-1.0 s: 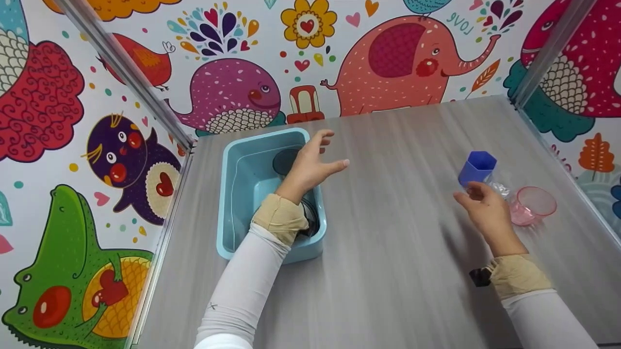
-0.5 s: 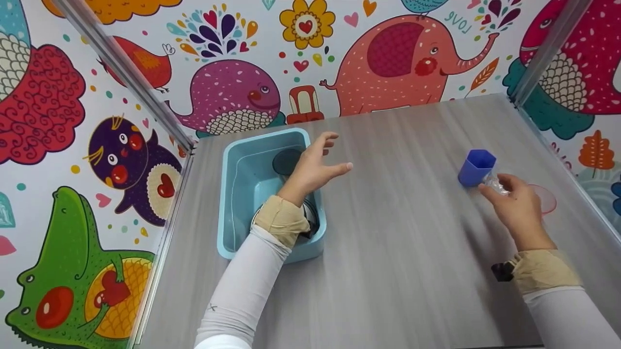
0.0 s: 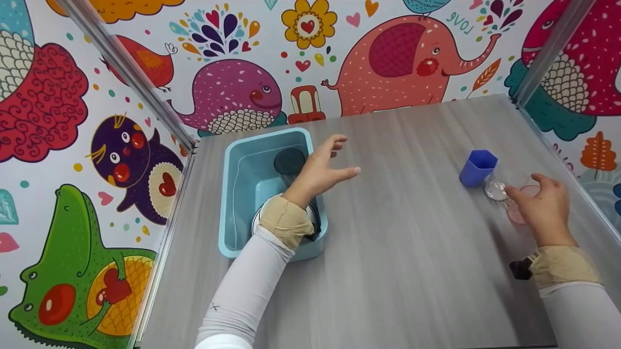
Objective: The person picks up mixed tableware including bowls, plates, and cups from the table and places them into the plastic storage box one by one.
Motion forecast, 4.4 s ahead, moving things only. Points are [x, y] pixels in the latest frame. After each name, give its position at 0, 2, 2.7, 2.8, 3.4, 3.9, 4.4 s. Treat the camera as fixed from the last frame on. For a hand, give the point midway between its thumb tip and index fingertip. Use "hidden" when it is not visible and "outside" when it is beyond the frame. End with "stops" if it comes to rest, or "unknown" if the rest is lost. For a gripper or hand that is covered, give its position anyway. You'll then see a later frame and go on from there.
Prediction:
pink translucent plastic cup: [522, 205] [524, 207] [499, 199] [495, 198] [461, 186] [417, 183] [398, 184]
left hand: [353, 159] [373, 176] [374, 180] [375, 179] [381, 183] [391, 187] [393, 190]
right hand: [522, 184] [529, 204] [503, 196] [496, 194] [460, 181] [419, 181] [400, 182]

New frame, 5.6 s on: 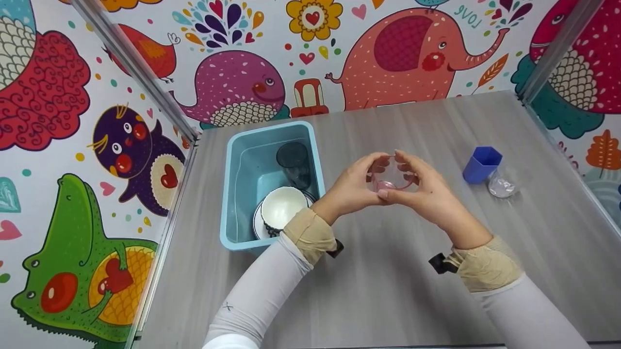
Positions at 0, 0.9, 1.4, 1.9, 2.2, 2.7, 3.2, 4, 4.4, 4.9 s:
pink translucent plastic cup: [390, 176] [367, 159] [351, 155] [331, 149] [316, 143] [295, 141] [292, 139] [294, 144] [294, 146] [294, 150]
left hand: [394, 182] [370, 162] [355, 157] [334, 150] [318, 145] [299, 142] [294, 140] [292, 147] [293, 149] [291, 152]
right hand: [387, 176] [371, 193] [347, 211] [325, 220] [317, 220] [315, 226] stops

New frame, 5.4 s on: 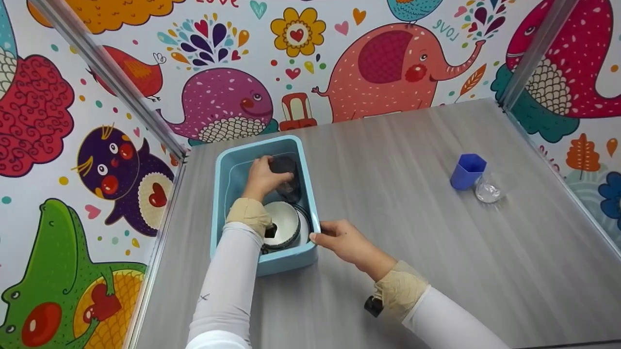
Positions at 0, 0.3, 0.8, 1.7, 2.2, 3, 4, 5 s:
left hand: [281, 170] [281, 172] [281, 172] [279, 168] [285, 164] [297, 167] [310, 163] [324, 171]
right hand: [308, 237] [308, 236] [308, 237] [310, 234] [320, 229] [366, 209] [424, 192] [479, 179]

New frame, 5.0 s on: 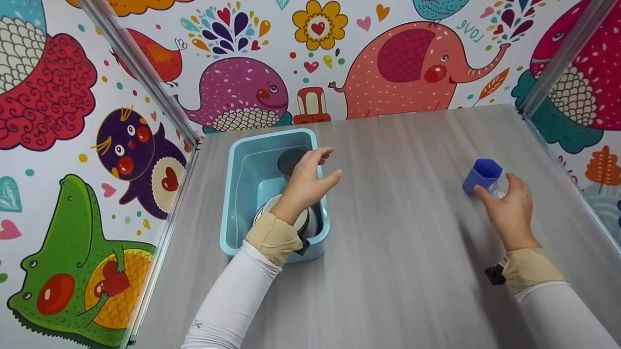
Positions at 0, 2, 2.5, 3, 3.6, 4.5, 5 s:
clear colorless plastic cup: [500, 189] hidden hidden [493, 198] [467, 199] [419, 200] [399, 204]
left hand: [337, 166] [345, 184] [347, 185] [354, 187] [363, 187] [370, 193] [379, 201]

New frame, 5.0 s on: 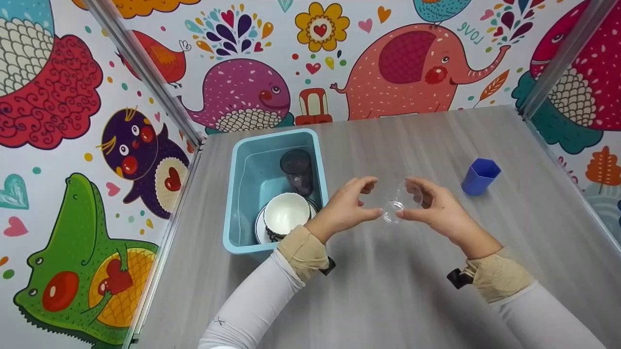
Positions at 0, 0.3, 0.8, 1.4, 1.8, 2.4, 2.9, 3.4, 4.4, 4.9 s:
clear colorless plastic cup: [401, 202] [391, 203] [384, 205] [379, 204] [378, 199] [360, 180] [332, 170] [308, 161] [297, 152] [290, 151]
left hand: [380, 200] [382, 204] [386, 210] [384, 209] [382, 205] [364, 185] [334, 173] [311, 164] [295, 152] [290, 151]
right hand: [401, 200] [392, 202] [384, 208] [380, 206] [381, 203] [370, 211] [347, 216] [324, 221] stops

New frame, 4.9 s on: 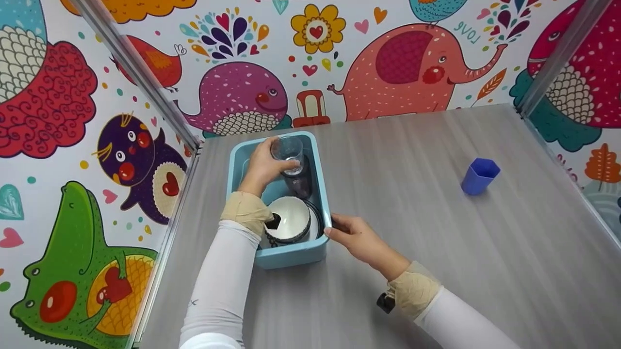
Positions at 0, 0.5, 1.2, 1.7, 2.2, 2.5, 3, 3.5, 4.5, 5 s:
clear colorless plastic cup: [288, 155] [291, 160] [295, 163] stops
left hand: [288, 154] [290, 161] [293, 166] [294, 168] [295, 168] [295, 165] [304, 163] [311, 163] [329, 171] [335, 178]
right hand: [322, 227] [321, 226] [322, 226] [322, 226] [322, 226] [323, 226] [333, 226] [356, 221] [421, 202] [442, 192]

